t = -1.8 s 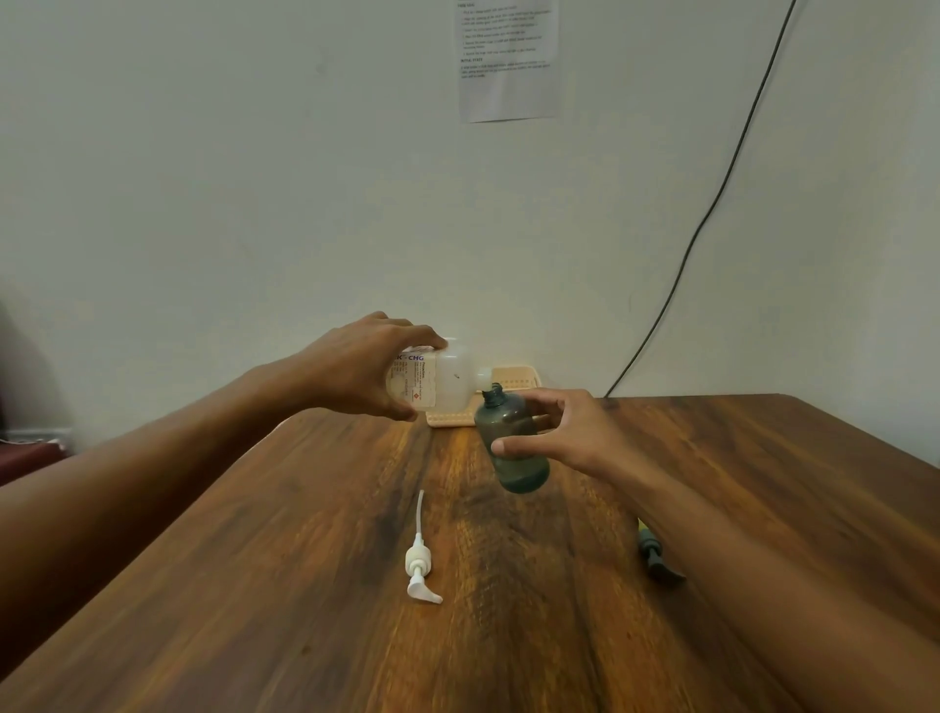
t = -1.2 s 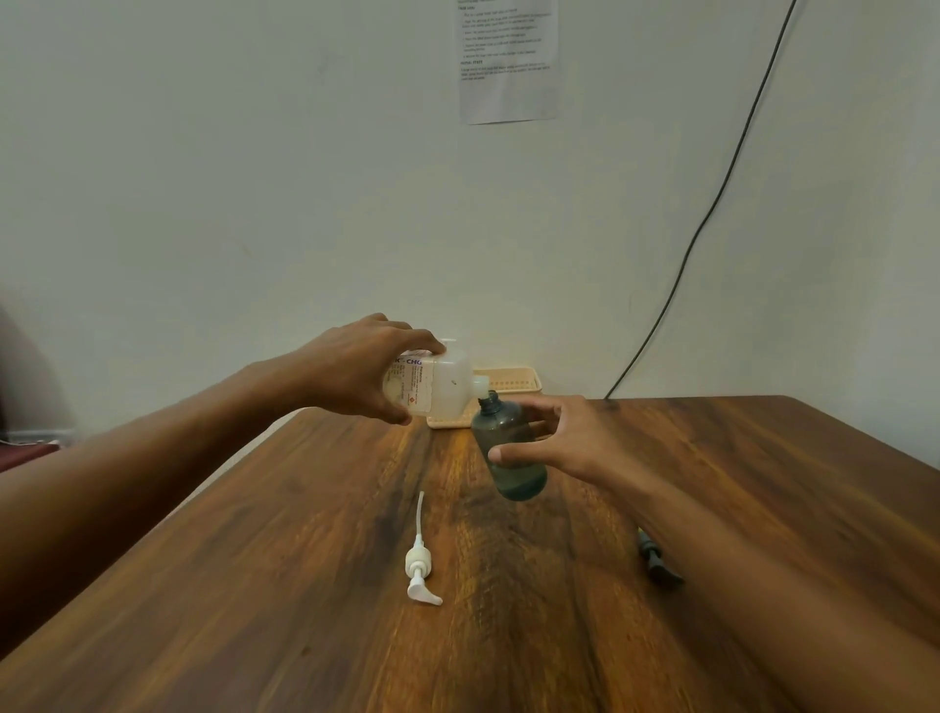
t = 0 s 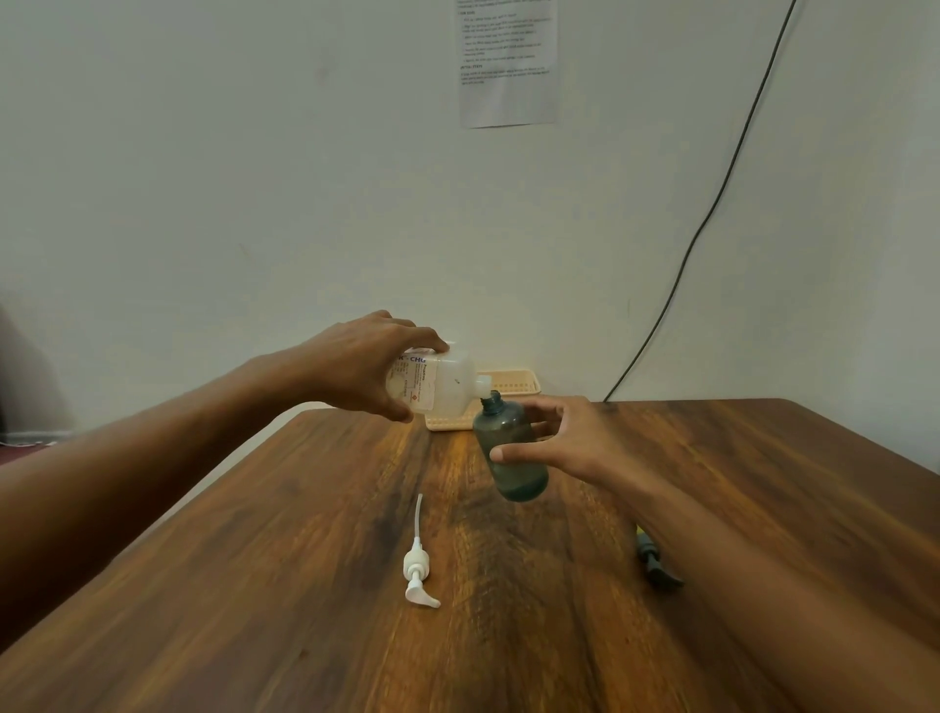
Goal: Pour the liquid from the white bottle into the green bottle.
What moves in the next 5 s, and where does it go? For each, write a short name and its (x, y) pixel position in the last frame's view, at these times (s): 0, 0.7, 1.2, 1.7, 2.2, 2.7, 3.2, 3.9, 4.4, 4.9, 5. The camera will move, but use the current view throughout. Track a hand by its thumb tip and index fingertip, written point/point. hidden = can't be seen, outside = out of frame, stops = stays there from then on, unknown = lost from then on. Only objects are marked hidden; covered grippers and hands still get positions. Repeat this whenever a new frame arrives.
translucent white square bottle: (423, 381) (422, 379) (424, 380) (426, 383) (428, 383) (427, 382) (428, 381) (427, 389) (416, 408) (395, 408) (391, 410)
left hand: (420, 410)/(448, 339) (419, 410)/(447, 339) (420, 408)/(449, 338) (422, 410)/(451, 339) (423, 412)/(452, 340) (423, 411)/(453, 339) (424, 411)/(454, 339) (425, 418)/(451, 346) (432, 434)/(437, 362) (424, 414)/(394, 363) (421, 416)/(386, 364)
right hand: (497, 445)/(507, 401) (495, 445)/(505, 401) (496, 446)/(506, 403) (497, 449)/(508, 401) (498, 450)/(507, 405) (500, 450)/(508, 404) (498, 450)/(507, 406) (499, 452)/(509, 406) (502, 443)/(513, 400) (507, 428)/(515, 390) (508, 427)/(517, 389)

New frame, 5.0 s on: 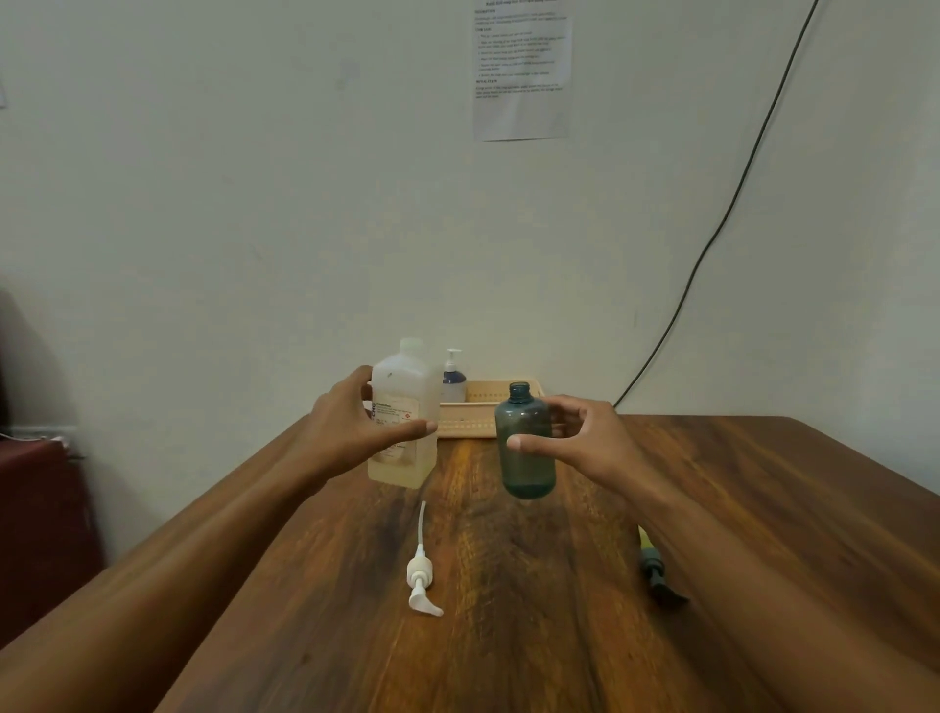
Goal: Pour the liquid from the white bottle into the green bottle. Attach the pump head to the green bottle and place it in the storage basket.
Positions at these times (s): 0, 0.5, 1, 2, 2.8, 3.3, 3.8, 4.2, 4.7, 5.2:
translucent white square bottle: (404, 416) (385, 453) (356, 500) stops
dark green pump head with yellow tube: (654, 566) (654, 566) (654, 566) (654, 566) (654, 566) (654, 566) (631, 498) (620, 290) (559, 328) (536, 385)
left hand: (431, 423)/(396, 370) (410, 460)/(377, 407) (379, 512)/(348, 456) (446, 423)/(403, 347) (541, 451)/(510, 408) (532, 453)/(499, 408) (530, 457)/(495, 409) (536, 463)/(506, 407) (539, 464)/(508, 409) (545, 462)/(515, 408)
right hand: (516, 437)/(525, 399) (522, 436)/(533, 398) (522, 440)/(534, 400) (521, 429)/(533, 391) (531, 432)/(532, 398) (671, 547)/(624, 544) (642, 505)/(609, 474) (617, 299)/(615, 270) (563, 339)/(558, 309) (535, 394)/(530, 366)

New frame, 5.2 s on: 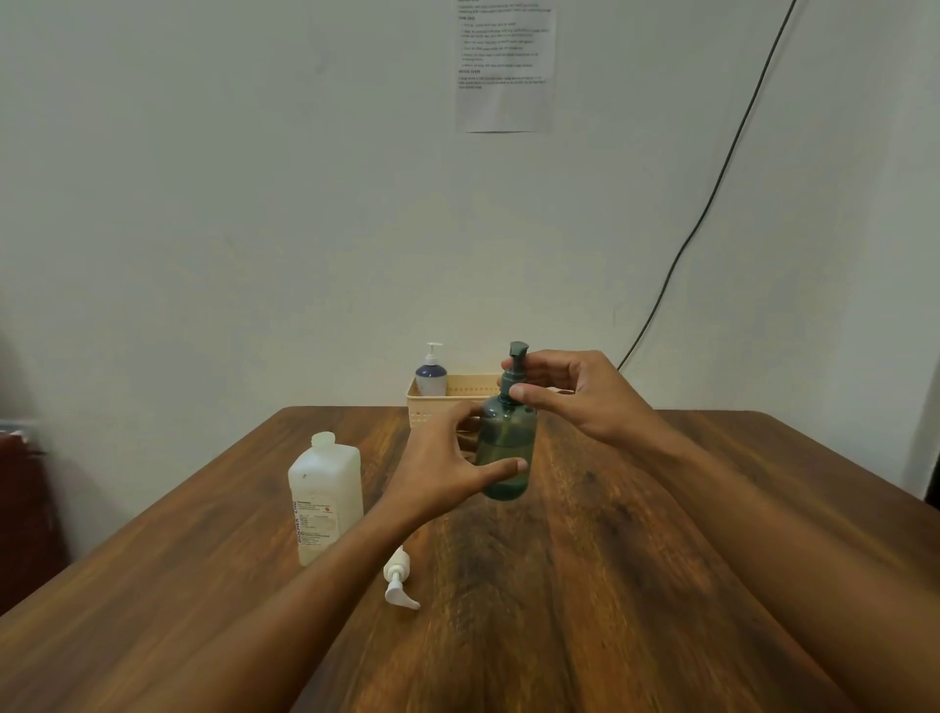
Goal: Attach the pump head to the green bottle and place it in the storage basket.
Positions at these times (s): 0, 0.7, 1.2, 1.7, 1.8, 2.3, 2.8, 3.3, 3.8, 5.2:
green bottle: (507, 445) (510, 445) (513, 444) (515, 439) (513, 438) (513, 435) (515, 434) (518, 427) (513, 391) (502, 385)
dark green pump head with yellow tube: (514, 378) (517, 371) (522, 371) (524, 364) (521, 364) (522, 362) (526, 362) (527, 356) (520, 333) (502, 356)
left hand: (523, 455)/(494, 401) (526, 452)/(497, 398) (530, 451)/(501, 398) (532, 445)/(502, 393) (530, 445)/(500, 393) (530, 442)/(499, 389) (531, 442)/(499, 388) (534, 437)/(501, 382) (530, 402)/(497, 359) (502, 392)/(493, 376)
right hand: (514, 388)/(509, 359) (504, 385)/(510, 363) (496, 384)/(504, 372) (501, 374)/(498, 366) (513, 372)/(498, 363) (515, 369)/(500, 363) (509, 371)/(510, 370) (510, 368)/(518, 366) (503, 343)/(514, 338) (502, 365)/(502, 362)

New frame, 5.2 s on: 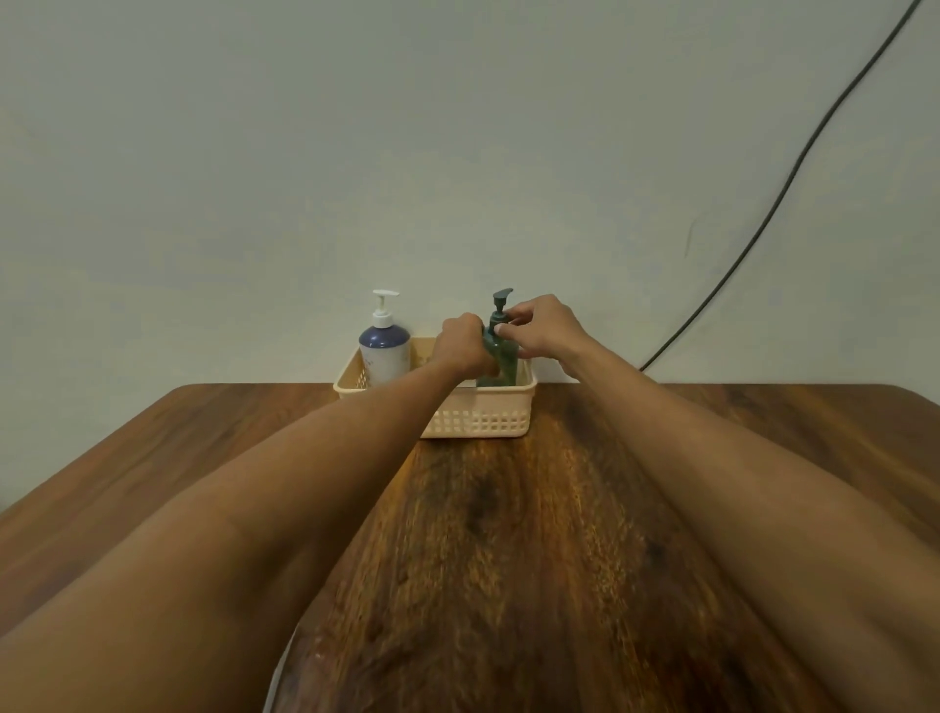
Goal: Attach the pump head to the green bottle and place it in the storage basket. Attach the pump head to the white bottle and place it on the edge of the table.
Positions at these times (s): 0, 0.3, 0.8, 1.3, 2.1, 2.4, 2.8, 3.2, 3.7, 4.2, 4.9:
white pump head with long tube: outside outside outside outside outside outside outside (335, 383) (300, 65) (281, 275) (354, 317)
left hand: (499, 369)/(485, 342) (498, 370)/(485, 342) (496, 340)/(473, 305) (456, 360)/(431, 260) outside outside outside outside outside outside unknown
right hand: (499, 329)/(500, 321) (506, 333)/(503, 339) (533, 340)/(525, 312) (512, 318)/(513, 252) (368, 656)/(307, 562) outside outside unknown

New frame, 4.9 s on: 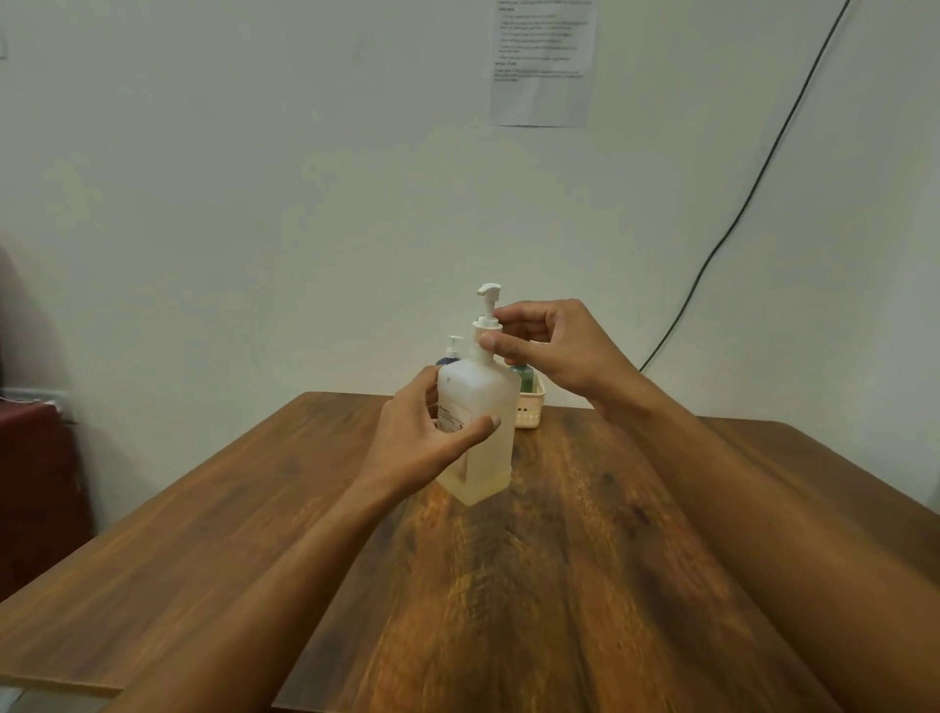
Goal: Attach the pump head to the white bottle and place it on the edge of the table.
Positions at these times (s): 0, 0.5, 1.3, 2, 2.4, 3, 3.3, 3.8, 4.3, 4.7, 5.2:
translucent white square bottle: (477, 426) (486, 422) (502, 426) (513, 431) (516, 426) (522, 425) (526, 423) (526, 420) (526, 413) stops
white pump head with long tube: (486, 325) (494, 326) (507, 324) (517, 325) (522, 329) (531, 331) (535, 321) stops
left hand: (497, 415)/(465, 371) (507, 405)/(479, 366) (524, 403)/(491, 362) (530, 404)/(503, 366) (535, 403)/(506, 362) (542, 406)/(515, 363) (547, 401)/(518, 359) (548, 401)/(519, 359) (548, 395)/(518, 351) (548, 390)/(517, 348) (543, 396)/(511, 353)
right hand: (484, 337)/(487, 316) (491, 340)/(493, 323) (497, 351)/(509, 327) (507, 343)/(509, 325) (532, 321)/(509, 314) (531, 317)/(515, 307) (520, 332)/(538, 327) (532, 333)/(520, 323) (530, 319)/(514, 312) (517, 322)/(523, 308) (510, 324)/(519, 312)

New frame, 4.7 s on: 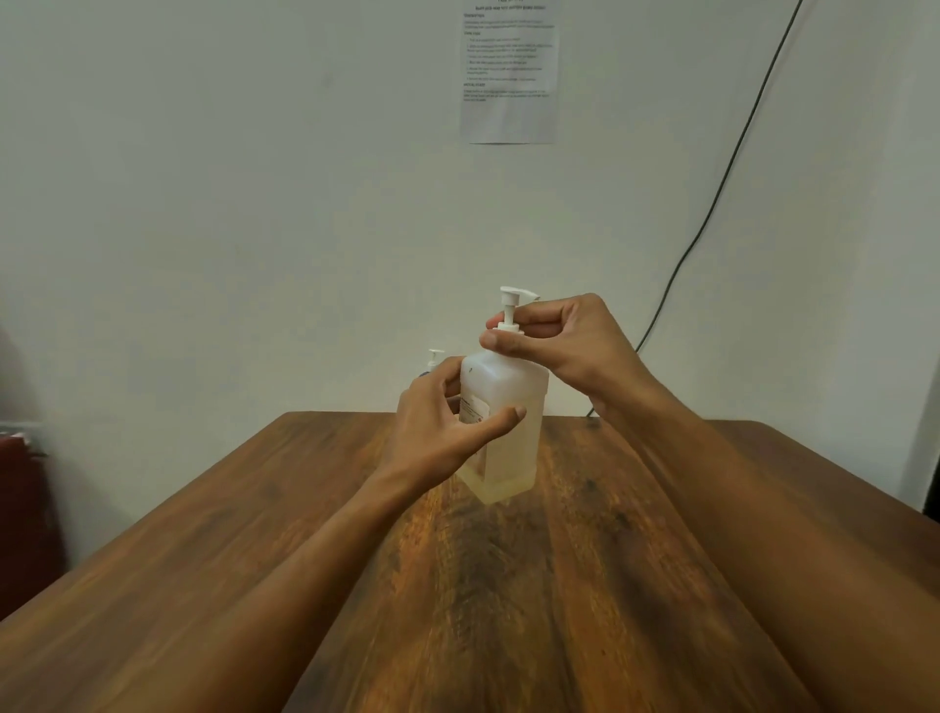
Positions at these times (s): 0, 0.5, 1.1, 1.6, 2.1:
translucent white square bottle: (501, 423) (496, 428) (523, 405) (591, 381) (606, 390)
white pump head with long tube: (508, 326) (504, 331) (528, 327) (592, 327) (611, 351)
left hand: (521, 402)/(490, 361) (517, 408)/(486, 367) (541, 388)/(506, 357) (605, 368)/(581, 351) (615, 390)/(595, 375)
right hand: (488, 336)/(495, 322) (482, 339)/(491, 326) (527, 331)/(531, 314) (589, 331)/(594, 323) (605, 356)/(613, 348)

